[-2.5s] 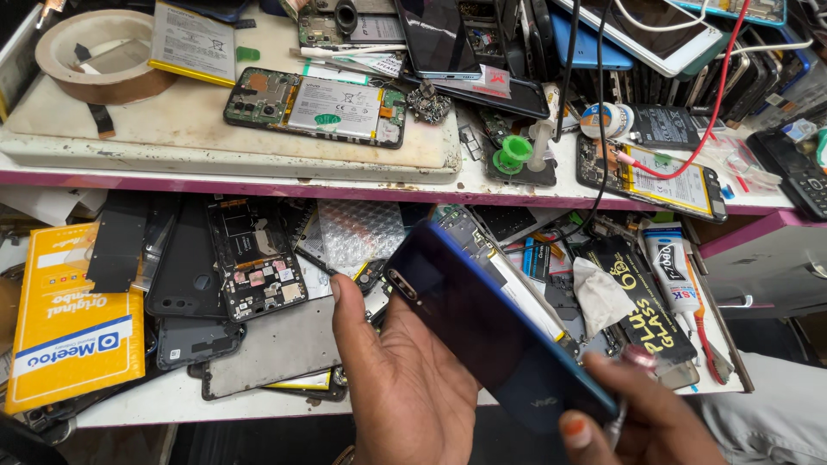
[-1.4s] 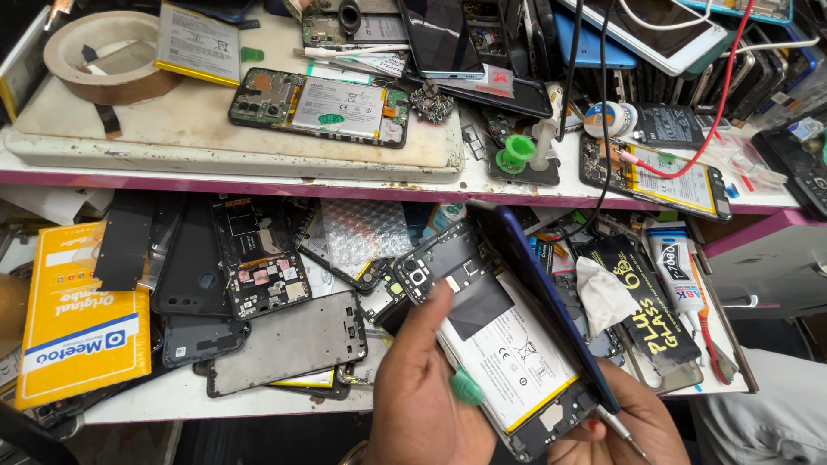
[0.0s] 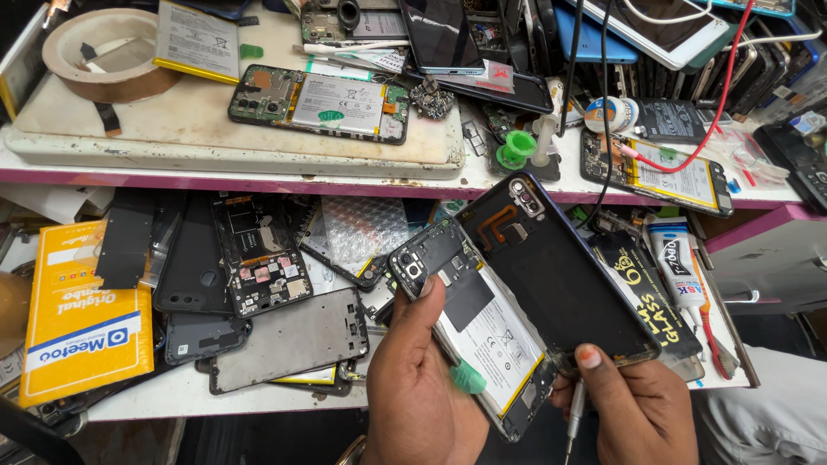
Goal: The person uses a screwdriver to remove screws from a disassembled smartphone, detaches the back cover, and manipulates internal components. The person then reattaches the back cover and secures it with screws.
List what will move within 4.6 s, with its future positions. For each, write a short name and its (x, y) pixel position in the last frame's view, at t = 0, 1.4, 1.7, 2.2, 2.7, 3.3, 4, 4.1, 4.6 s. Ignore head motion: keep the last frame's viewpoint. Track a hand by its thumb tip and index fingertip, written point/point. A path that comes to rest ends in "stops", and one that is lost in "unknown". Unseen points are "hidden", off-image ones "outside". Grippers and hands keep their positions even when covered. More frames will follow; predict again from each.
smartphone body with exposed battery: (473, 331) (473, 330) (468, 329) (483, 335) (461, 321) (478, 336) (534, 367) (531, 363) (511, 350)
blue phone back cover: (558, 278) (539, 283) (527, 287) (552, 302) (518, 275) (542, 290) (596, 314) (595, 310) (566, 306)
precision screwdriver with red cap: (576, 407) (546, 400) (518, 380) (527, 379) (532, 377) (610, 376) (621, 342) (616, 336) (589, 351)
left hand: (423, 284)/(456, 251) (386, 285)/(469, 251) (380, 286)/(463, 250) (481, 340)/(480, 333) (453, 327)/(452, 280) (490, 361)/(474, 271) (534, 416)/(535, 266) (532, 412)/(532, 261) (521, 394)/(497, 255)
right hand: (591, 354)/(569, 366) (514, 420)/(510, 384) (485, 421)/(473, 372) (505, 413)/(486, 367) (496, 406)/(485, 357) (566, 392)/(551, 359) (610, 382)/(573, 336) (606, 379)/(569, 340) (578, 384)/(545, 340)

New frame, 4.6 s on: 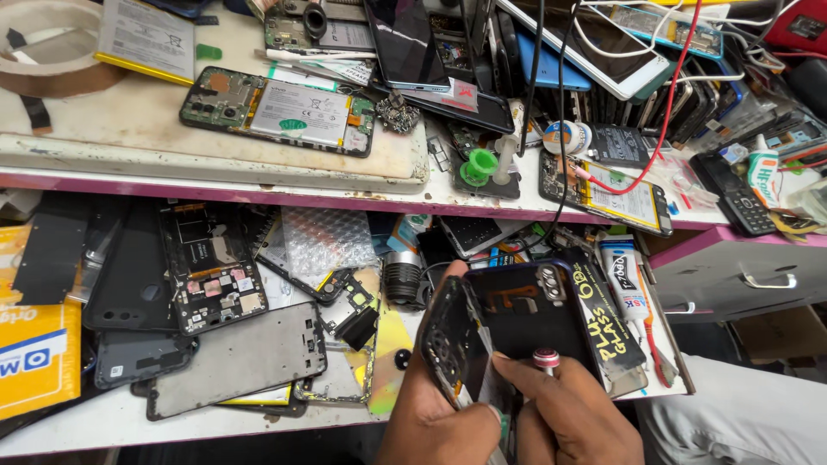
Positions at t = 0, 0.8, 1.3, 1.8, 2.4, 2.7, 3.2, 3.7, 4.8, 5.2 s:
smartphone body with exposed battery: (473, 368) (500, 382) (504, 390) (499, 387) (524, 396) (531, 401) (514, 396) (511, 396) (533, 393) (508, 379)
blue phone back cover: (527, 323) (563, 347) (553, 350) (553, 351) (565, 339) (577, 341) (562, 337) (557, 337) (582, 336) (557, 320)
precision screwdriver with red cap: (547, 367) hidden hidden (649, 363) (575, 415) (595, 386) (577, 383) (576, 385) (618, 356) (594, 349)
left hand: (483, 414)/(461, 270) (510, 429)/(493, 284) (501, 437)/(487, 277) (499, 436)/(497, 281) (510, 443)/(536, 312) (514, 449)/(546, 320) (506, 428)/(526, 301) (507, 424)/(525, 299) (540, 424)/(547, 301) (523, 409)/(525, 290)
right hand: (535, 400)/(505, 357) (612, 369)/(642, 339) (587, 368)/(593, 347) (610, 360)/(627, 325) (555, 358)/(556, 340) (560, 358)/(562, 346) (543, 369)/(544, 357) (545, 366)/(548, 354) (565, 373)/(566, 361) (536, 367)/(538, 357)

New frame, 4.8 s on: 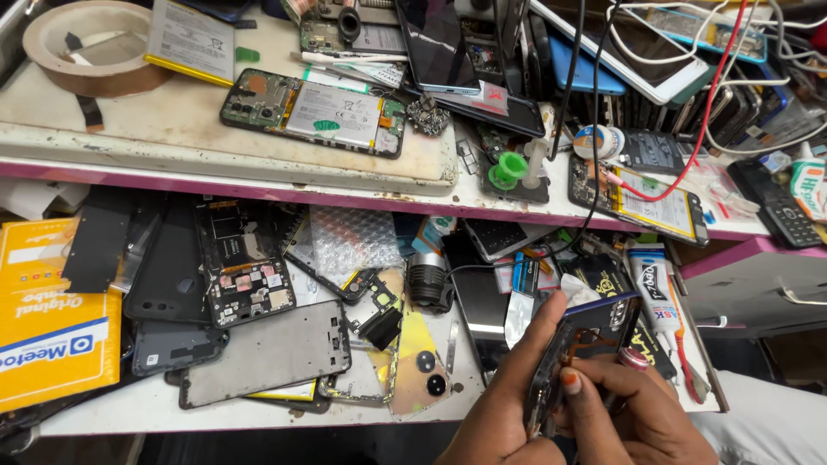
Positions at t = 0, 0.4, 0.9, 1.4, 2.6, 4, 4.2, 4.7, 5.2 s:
smartphone body with exposed battery: (545, 398) (520, 383) (520, 390) (510, 389) (528, 398) (530, 392) (529, 393) (537, 393) (536, 397)
blue phone back cover: (597, 342) (572, 325) (571, 333) (558, 331) (586, 347) (581, 340) (580, 339) (583, 336) (573, 331)
precision screwdriver with red cap: (629, 364) (605, 356) (602, 366) (590, 372) (640, 382) (641, 375) (641, 375) (642, 381) (623, 386)
left hand: (552, 430)/(562, 305) (535, 414)/(539, 294) (545, 407)/(538, 302) (533, 381)/(528, 304) (556, 384)/(551, 310) (552, 377)/(554, 306) (554, 378)/(553, 308) (555, 381)/(550, 312) (553, 387)/(544, 315)
right hand: (574, 379)/(576, 367) (545, 373)/(547, 362) (550, 379)/(548, 365) (532, 377)/(539, 364) (577, 394)/(577, 384) (582, 385)/(597, 386) (582, 388)/(595, 383) (580, 390)/(580, 380) (570, 394)/(571, 374)

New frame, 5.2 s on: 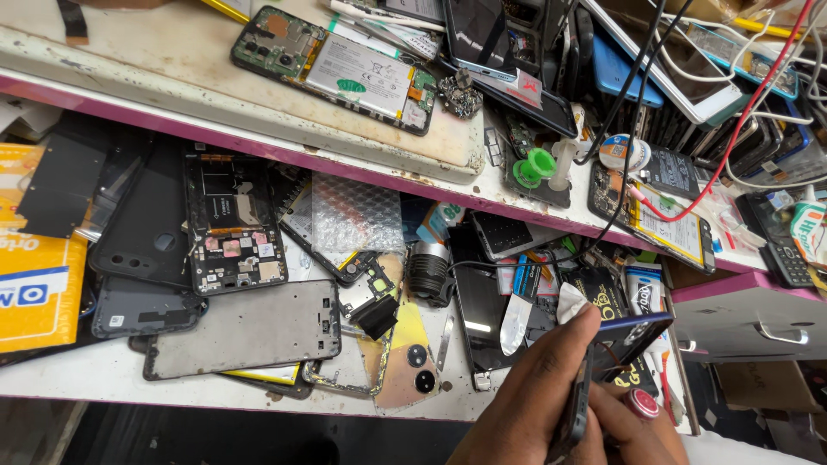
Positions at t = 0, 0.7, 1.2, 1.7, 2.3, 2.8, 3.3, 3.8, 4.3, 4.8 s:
smartphone body with exposed battery: (575, 413) (606, 432) (615, 434) (598, 434) (631, 426) (606, 421) (575, 427) (561, 424) (564, 421) (586, 435)
blue phone back cover: (623, 349) (685, 385) (698, 393) (677, 382) (706, 375) (675, 364) (690, 398) (666, 390) (682, 389) (707, 401)
precision screwdriver with red cap: (641, 407) (717, 450) (719, 453) (700, 443) (710, 455) (678, 450) (657, 464) outside outside outside
left hand: (595, 405)/(591, 327) (623, 423)/(627, 345) (620, 420)/(633, 365) (592, 374)/(634, 367) (653, 428)/(635, 343) (642, 444)/(616, 337) (616, 443)/(588, 322) (594, 394)/(561, 316) (604, 404)/(590, 333) (629, 431)/(625, 362)
right hand: (583, 409)/(585, 388) (632, 447)/(635, 423) (627, 450)/(639, 434) (618, 459)/(623, 424) outside/(627, 424) (596, 447)/(599, 413) (588, 419)/(596, 423) (573, 458)/(569, 430) outside/(567, 431) outside/(625, 430)

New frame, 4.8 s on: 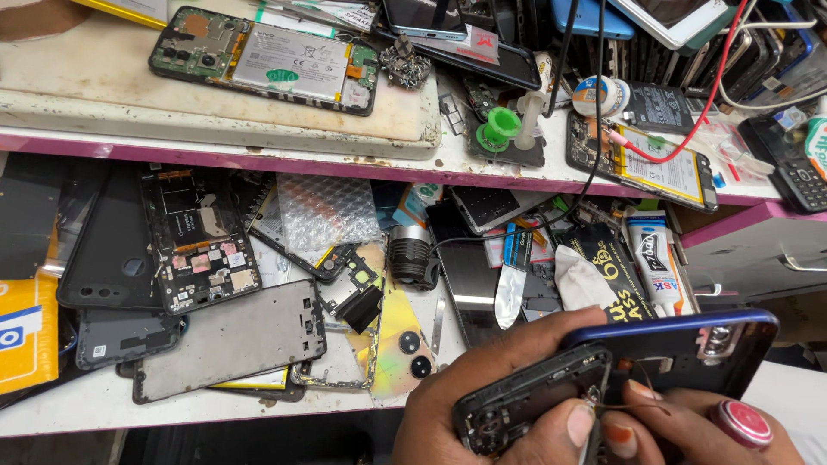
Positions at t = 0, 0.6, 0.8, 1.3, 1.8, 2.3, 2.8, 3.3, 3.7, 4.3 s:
smartphone body with exposed battery: (543, 413) (550, 420) (549, 423) (564, 433) (556, 426) (570, 426) (572, 426) (585, 426) (552, 406) (527, 387)
blue phone back cover: (672, 362) (692, 370) (693, 372) (712, 379) (685, 378) (698, 377) (688, 378) (693, 376) (688, 349) (622, 351)
precision screwdriver with red cap: (742, 425) (736, 429) (736, 427) (736, 414) (708, 407) (719, 404) (714, 401) (714, 396) (733, 392) (697, 427)
left hand: (581, 407)/(588, 326) (597, 421)/(604, 340) (597, 424)/(611, 344) (608, 431)/(636, 364) (600, 408)/(625, 354) (598, 428)/(621, 362) (607, 430)/(616, 356) (615, 438)/(626, 357) (580, 408)/(604, 327) (535, 384)/(544, 293)
right hand: (632, 427)/(636, 387) (639, 441)/(631, 396) (644, 442)/(637, 399) (614, 338)/(570, 300) (558, 294)/(511, 263) (548, 288)/(519, 269) (715, 306)/(702, 296) (657, 372)/(655, 364) (662, 376)/(663, 368) (664, 376)/(669, 367)

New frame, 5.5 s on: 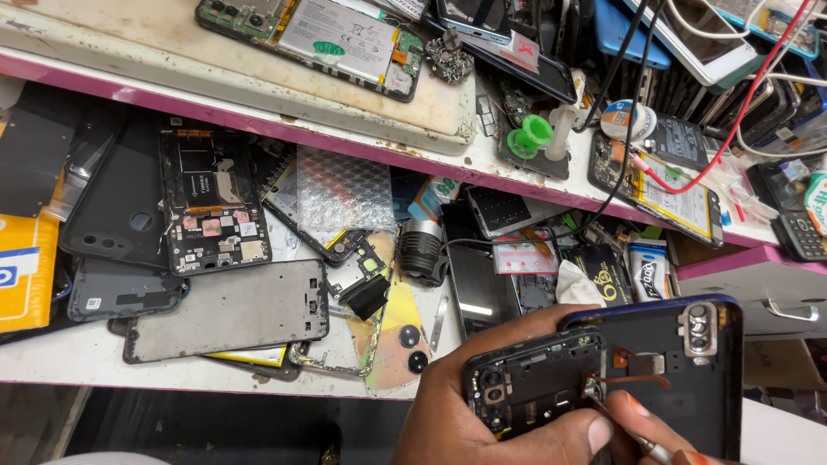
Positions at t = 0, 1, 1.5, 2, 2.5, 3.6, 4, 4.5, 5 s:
smartphone body with exposed battery: (556, 407) (516, 394) (430, 346) (449, 349) (454, 352) (457, 354) (456, 352) (464, 358) (470, 363)
blue phone back cover: (665, 385) (601, 353) (482, 265) (499, 272) (510, 279) (516, 280) (513, 279) (521, 289) (532, 301)
precision screwdriver with red cap: (656, 451) (677, 451) (720, 341) (623, 330) (635, 321) (625, 317) (613, 317) (603, 310) (599, 304)
left hand: (596, 426)/(598, 326) (542, 393)/(527, 309) (437, 291)/(430, 241) (454, 301)/(453, 262) (466, 308)/(459, 262) (473, 314)/(468, 264) (472, 313)/(469, 261) (482, 320)/(471, 264) (490, 330)/(484, 268)
right hand: (640, 394)/(652, 387) (650, 383)/(664, 378) (676, 337)/(671, 320) (593, 355)/(591, 344) (595, 346)/(594, 333) (603, 348)/(596, 332) (588, 352)/(586, 339) (584, 344)/(579, 330) (580, 341)/(579, 331)

